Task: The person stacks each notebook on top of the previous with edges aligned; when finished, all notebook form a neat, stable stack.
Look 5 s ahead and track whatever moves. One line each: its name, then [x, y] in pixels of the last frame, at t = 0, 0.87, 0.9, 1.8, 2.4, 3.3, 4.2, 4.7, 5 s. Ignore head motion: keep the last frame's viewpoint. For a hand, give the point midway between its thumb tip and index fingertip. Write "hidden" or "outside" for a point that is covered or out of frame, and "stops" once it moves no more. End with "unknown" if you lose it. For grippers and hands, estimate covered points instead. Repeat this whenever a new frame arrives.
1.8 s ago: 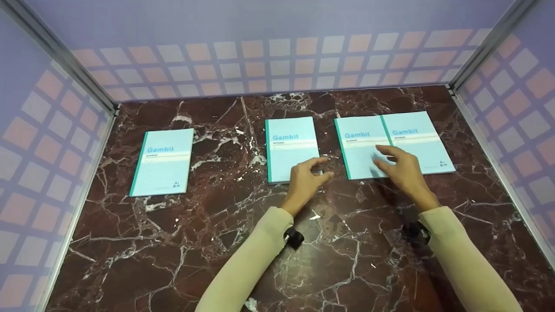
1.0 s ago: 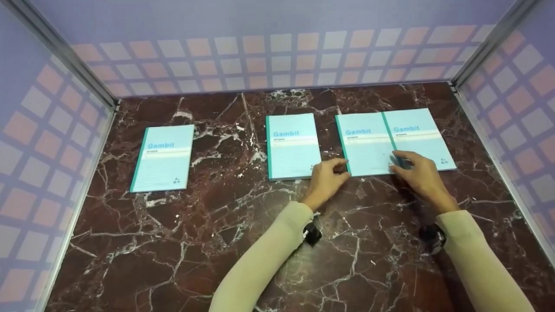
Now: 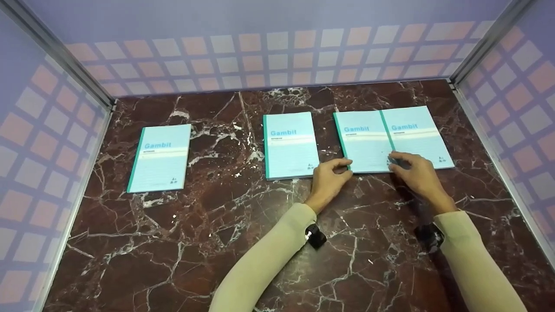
light blue Gambit notebook: [364, 141] [364, 141] [363, 141] [359, 139] [340, 134] [302, 138] [291, 142] stops
left hand: [348, 163] [347, 156] [347, 156] [338, 154] [317, 153] [277, 161] [266, 165] stops
right hand: [385, 157] [385, 157] [386, 156] [385, 155] [367, 150] [327, 154] [314, 159] [314, 164] [316, 164]

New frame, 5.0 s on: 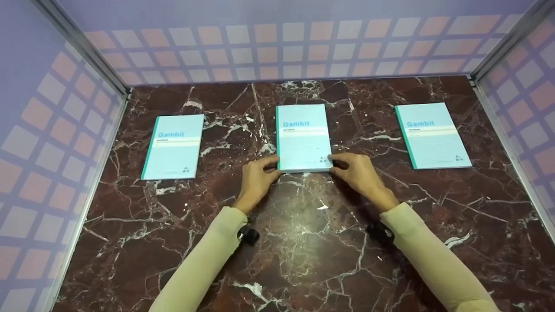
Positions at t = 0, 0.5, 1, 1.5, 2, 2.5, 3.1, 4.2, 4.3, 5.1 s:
left hand: [278, 161] [277, 162] [278, 162] [277, 160] [263, 156] [238, 152] [204, 150] [157, 157] [154, 158] [145, 166]
right hand: [328, 159] [328, 160] [327, 160] [326, 159] [314, 151] [285, 151] [248, 156] [214, 164] [212, 164] [197, 169]

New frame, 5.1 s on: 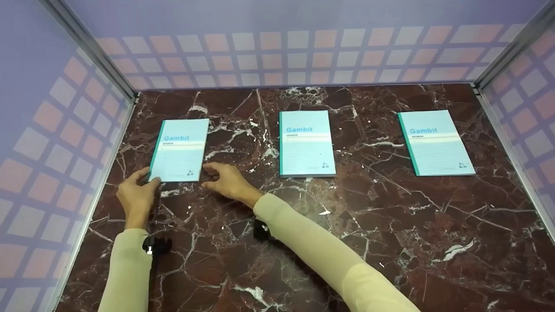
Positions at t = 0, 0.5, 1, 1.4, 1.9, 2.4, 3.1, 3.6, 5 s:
light blue Gambit notebook: [179, 150] [180, 150] [179, 149] [182, 148] [184, 149] [194, 151] [213, 141] [233, 133] [294, 135]
left hand: [150, 169] [150, 172] [150, 172] [153, 170] [157, 170] [167, 172] [186, 165] [206, 158] [266, 158]
right hand: [201, 172] [196, 178] [201, 174] [210, 165] [211, 161] [212, 162] [234, 151] [256, 147] [315, 153]

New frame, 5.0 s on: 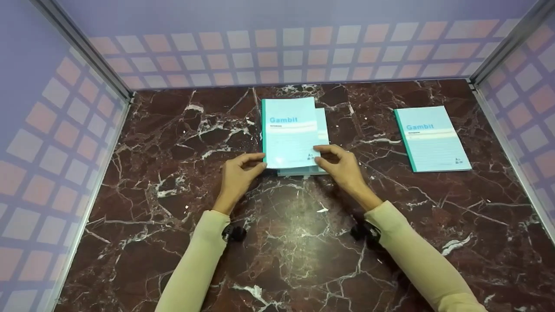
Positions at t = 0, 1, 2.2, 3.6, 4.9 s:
light blue Gambit notebook: [290, 133] [304, 137] stops
left hand: [263, 156] [277, 159] [277, 163] [277, 162] [333, 152]
right hand: [312, 151] [324, 154] [327, 160] [328, 160] [396, 145]

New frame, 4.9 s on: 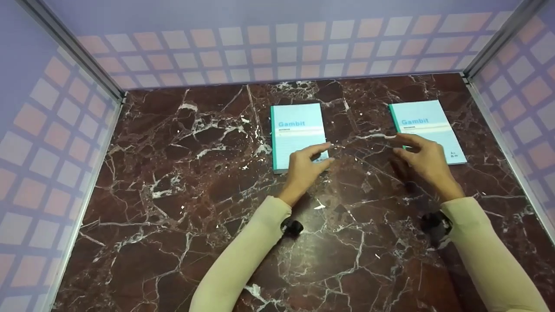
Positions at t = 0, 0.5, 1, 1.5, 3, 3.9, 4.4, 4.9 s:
light blue Gambit notebook: [427, 131] [427, 131] [427, 131] [427, 131] [422, 132] [415, 135] [415, 133] [408, 128]
left hand: [329, 148] [352, 150] [373, 151] [384, 153] [399, 156] [394, 146] [394, 142] [381, 140]
right hand: [392, 140] [427, 140] [451, 143] [454, 148] [445, 152] [440, 154] [439, 153] [435, 146]

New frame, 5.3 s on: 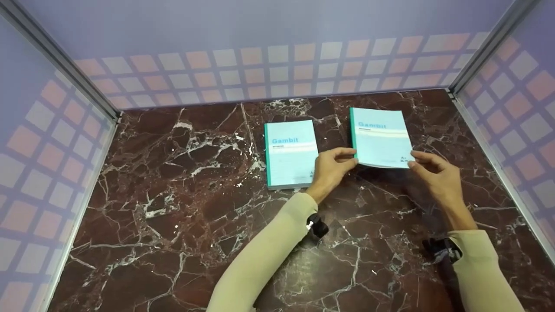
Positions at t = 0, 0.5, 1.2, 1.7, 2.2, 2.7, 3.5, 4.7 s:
light blue Gambit notebook: [382, 138] [350, 136] [311, 141] [298, 147] [293, 150] stops
left hand: [354, 153] [322, 156] [285, 168] [271, 173] [267, 176] stops
right hand: [408, 155] [374, 154] [336, 160] [321, 165] [316, 167] [316, 169] stops

